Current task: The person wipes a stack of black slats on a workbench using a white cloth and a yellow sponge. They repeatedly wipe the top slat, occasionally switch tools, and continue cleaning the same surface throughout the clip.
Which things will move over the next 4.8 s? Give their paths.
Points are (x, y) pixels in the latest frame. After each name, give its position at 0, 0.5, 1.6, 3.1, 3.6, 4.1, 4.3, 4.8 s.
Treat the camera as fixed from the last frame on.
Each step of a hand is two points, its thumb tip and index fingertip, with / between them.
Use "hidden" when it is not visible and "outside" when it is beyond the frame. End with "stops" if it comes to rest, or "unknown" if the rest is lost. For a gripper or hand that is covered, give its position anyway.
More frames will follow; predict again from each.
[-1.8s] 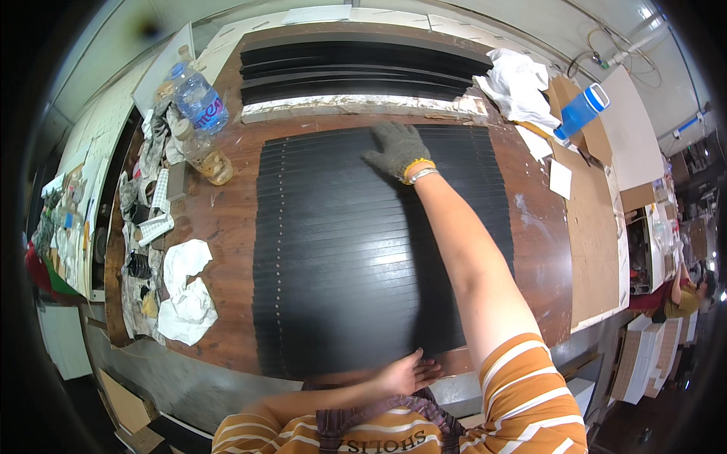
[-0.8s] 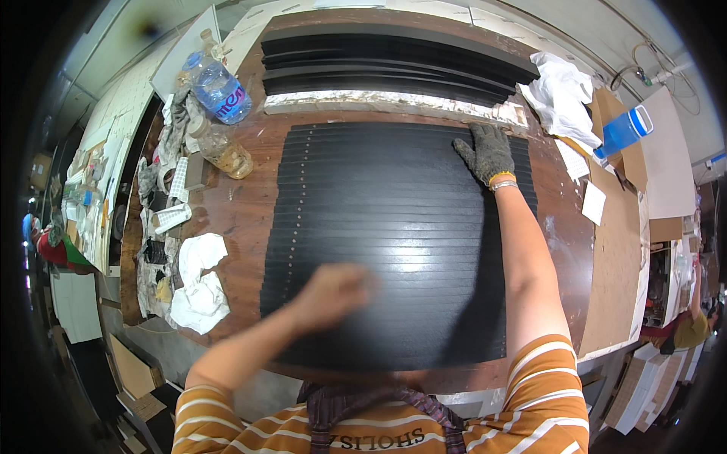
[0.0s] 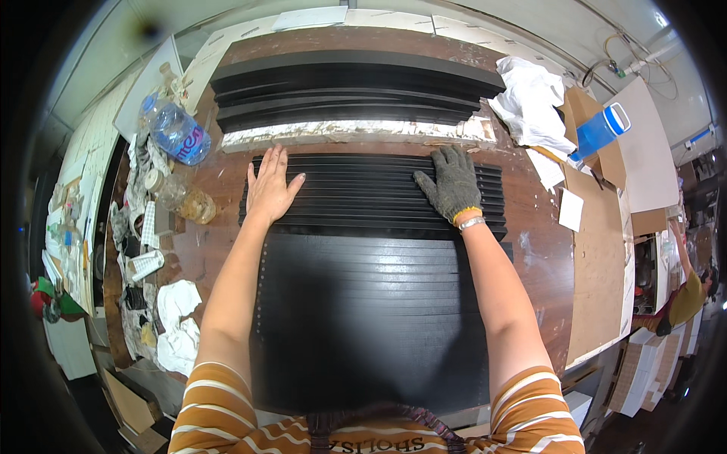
batch of black slats: (373, 261) (371, 252) (380, 264) (374, 286) (369, 286) (374, 263) (373, 265) (371, 281)
left hand: (300, 177)/(283, 149) (296, 193)/(281, 159) (285, 236)/(280, 217) (326, 349)/(314, 305) (316, 336)/(306, 297) (248, 201)/(247, 195) (249, 203)/(248, 193) (324, 386)/(311, 347)
right hand: (418, 176)/(437, 152) (449, 172)/(467, 143) (473, 233)/(484, 218) (446, 336)/(471, 299) (454, 345)/(477, 311) (497, 220)/(503, 207) (495, 221)/(502, 207) (434, 391)/(450, 347)

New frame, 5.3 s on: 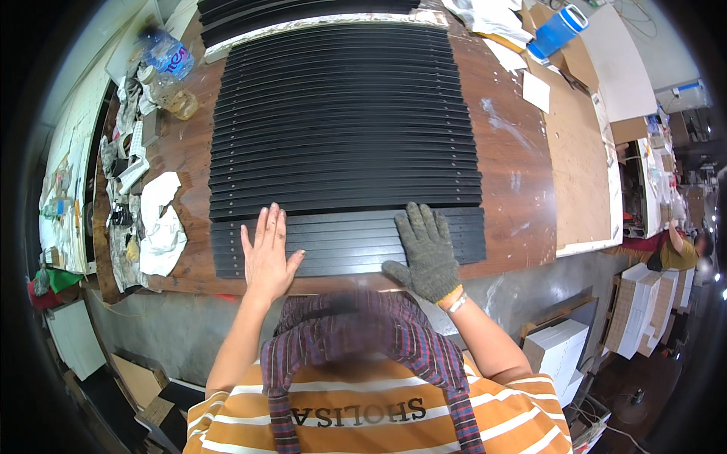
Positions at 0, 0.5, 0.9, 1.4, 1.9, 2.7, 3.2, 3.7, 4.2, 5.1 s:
batch of black slats: (344, 142) (348, 145) (347, 150) (329, 145) (326, 148) (336, 140) (334, 142) (335, 154) (349, 158) (324, 153)
left hand: (299, 254)/(280, 211) (307, 219)/(292, 177) (300, 246)/(293, 205) (232, 238)/(219, 225) (237, 246)/(224, 234) (267, 149)/(241, 120) (270, 148)/(248, 121) (389, 241)/(395, 219) (351, 265)/(334, 214) (211, 194)/(225, 191)

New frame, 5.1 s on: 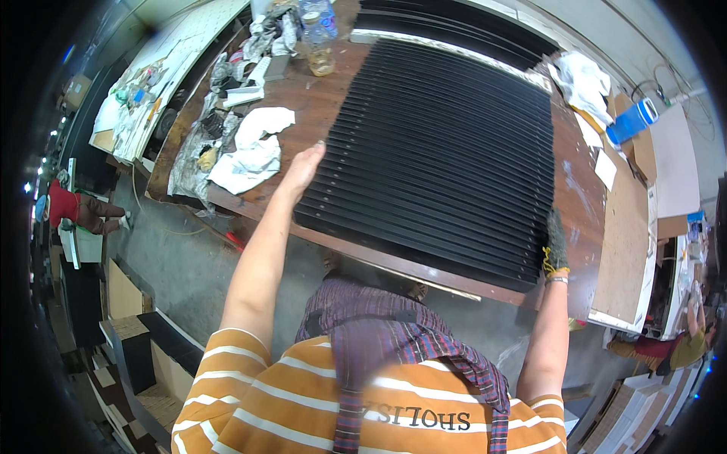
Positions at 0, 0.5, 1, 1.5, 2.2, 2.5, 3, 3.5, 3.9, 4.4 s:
batch of black slats: (437, 153) (343, 116) stops
yellow sponge with black stain: (208, 159) (211, 159) (198, 150) (261, 141) (358, 204) (350, 195) (399, 225) (305, 212) (363, 224) (520, 279)
crumpled white cloth: (251, 151) (251, 151) (257, 128) (265, 127) stops
left hand: (318, 145)/(327, 151) (221, 164)/(212, 153) (197, 158)/(199, 151) (245, 164)/(256, 165) (303, 232)/(313, 203) (302, 229)/(311, 203) (304, 230)/(313, 202) (309, 233)/(317, 199) (309, 232)/(315, 199) (298, 228)/(304, 196)
right hand: (548, 231)/(554, 212) (447, 176)/(461, 162) (256, 162)/(257, 143) (266, 159)/(281, 142) (354, 211)/(368, 189) (354, 207)/(359, 189) (394, 235)/(400, 216) (318, 235)/(324, 210) (367, 247)/(376, 221) (511, 284)/(525, 272)

